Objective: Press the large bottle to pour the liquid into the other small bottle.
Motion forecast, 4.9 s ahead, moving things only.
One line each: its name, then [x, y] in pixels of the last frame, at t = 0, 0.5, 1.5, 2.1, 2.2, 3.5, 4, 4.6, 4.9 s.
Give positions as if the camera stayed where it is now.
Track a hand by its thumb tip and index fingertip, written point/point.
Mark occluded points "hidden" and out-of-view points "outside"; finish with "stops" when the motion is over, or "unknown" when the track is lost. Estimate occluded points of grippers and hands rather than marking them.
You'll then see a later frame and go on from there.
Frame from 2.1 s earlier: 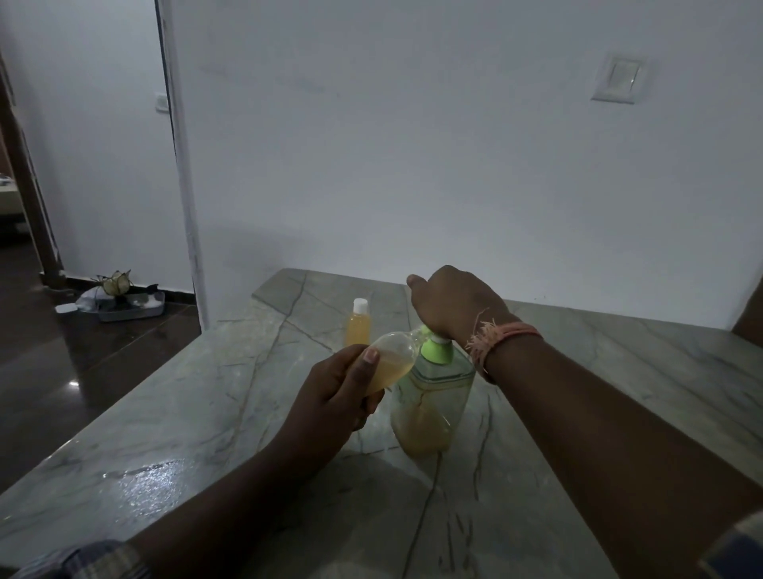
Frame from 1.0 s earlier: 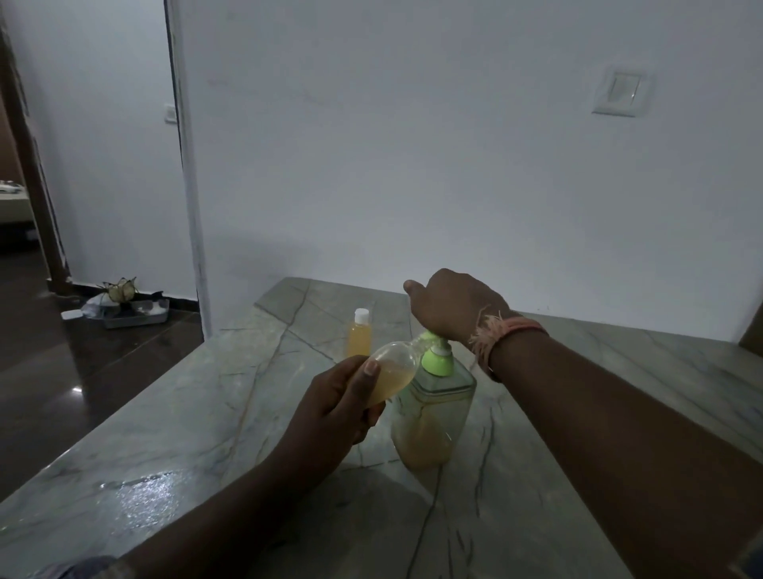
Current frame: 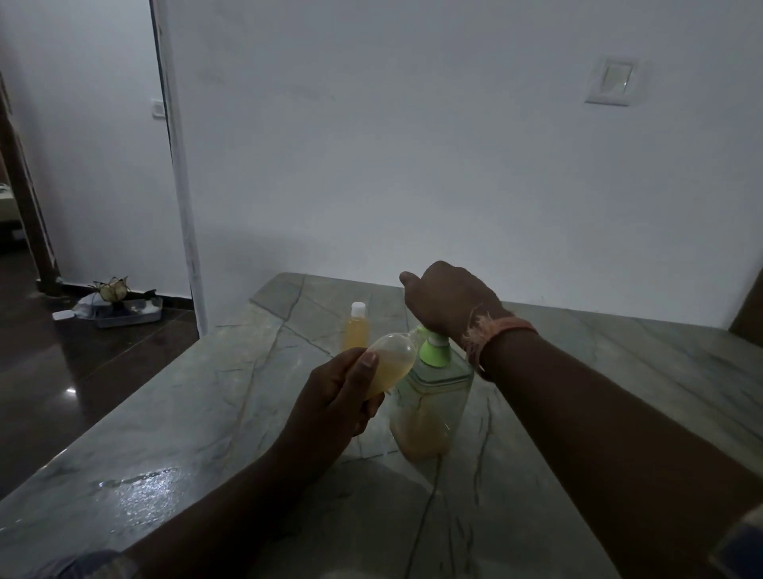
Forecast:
right hand: [410, 271]/[424, 291] [417, 278]/[424, 306] [422, 284]/[422, 299] [416, 282]/[423, 312] [412, 279]/[424, 304] [410, 281]/[422, 307] [406, 281]/[426, 310] [400, 276]/[429, 302] [408, 280]/[428, 310]

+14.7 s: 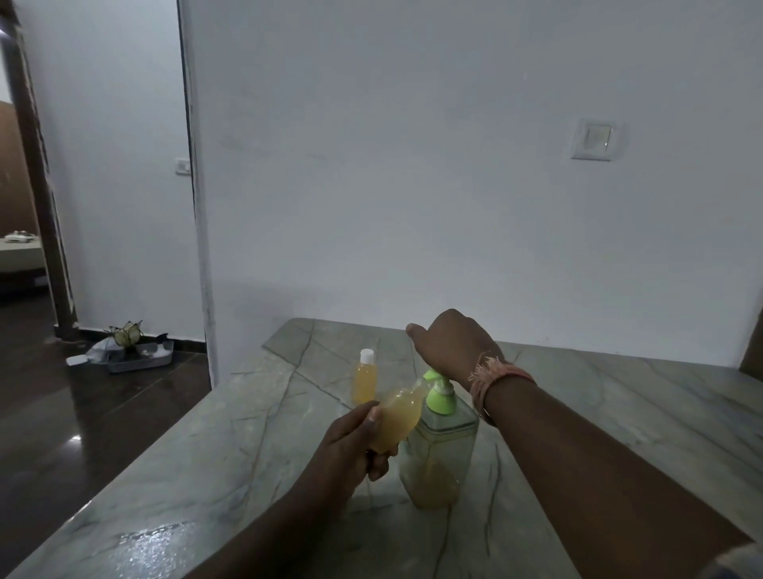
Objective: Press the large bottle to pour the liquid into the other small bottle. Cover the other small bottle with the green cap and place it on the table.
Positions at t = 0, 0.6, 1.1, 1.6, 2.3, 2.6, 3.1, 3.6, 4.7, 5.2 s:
small clear oval bottle of yellow liquid: [396, 419] [352, 386] [307, 376] [323, 379] [323, 376] [329, 380] [336, 384] [337, 386] [307, 379] [305, 374]
small green cap: hidden [344, 452] [347, 427] [349, 402] [329, 336] [328, 344] [342, 347] [333, 355] hidden [317, 349]
left hand: [383, 409]/[398, 414] [338, 383]/[354, 390] [294, 385]/[309, 383] [309, 386]/[324, 380] [309, 380]/[322, 374] [314, 382]/[329, 377] [318, 383]/[335, 382] [314, 383]/[337, 383] [285, 380]/[308, 381] [290, 374]/[301, 367]
right hand: [413, 323]/[436, 347] [366, 305]/[381, 337] [323, 426]/[346, 408] [341, 403]/[346, 373] [342, 340]/[326, 330] [339, 346]/[321, 342] [309, 318]/[368, 356] [308, 345]/[337, 350] [269, 333]/[327, 345] [291, 341]/[322, 351]

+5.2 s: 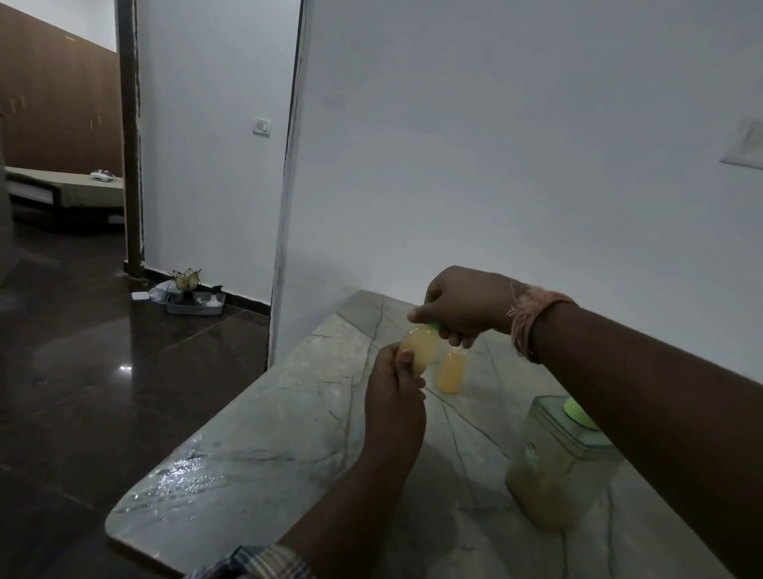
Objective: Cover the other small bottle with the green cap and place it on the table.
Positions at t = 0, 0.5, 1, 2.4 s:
small clear oval bottle of yellow liquid: [418, 350] [422, 360] [419, 361] [445, 366]
small green cap: [435, 325] hidden hidden [450, 335]
large clear bottle with green pump: [564, 466] [564, 466] [564, 466] [559, 409]
left hand: [403, 347]/[413, 342] [391, 362]/[390, 340] [397, 375]/[405, 351] [576, 391]/[555, 365]
right hand: [408, 312]/[435, 328] [411, 335]/[434, 331] [407, 327]/[428, 325] [616, 378]/[590, 374]

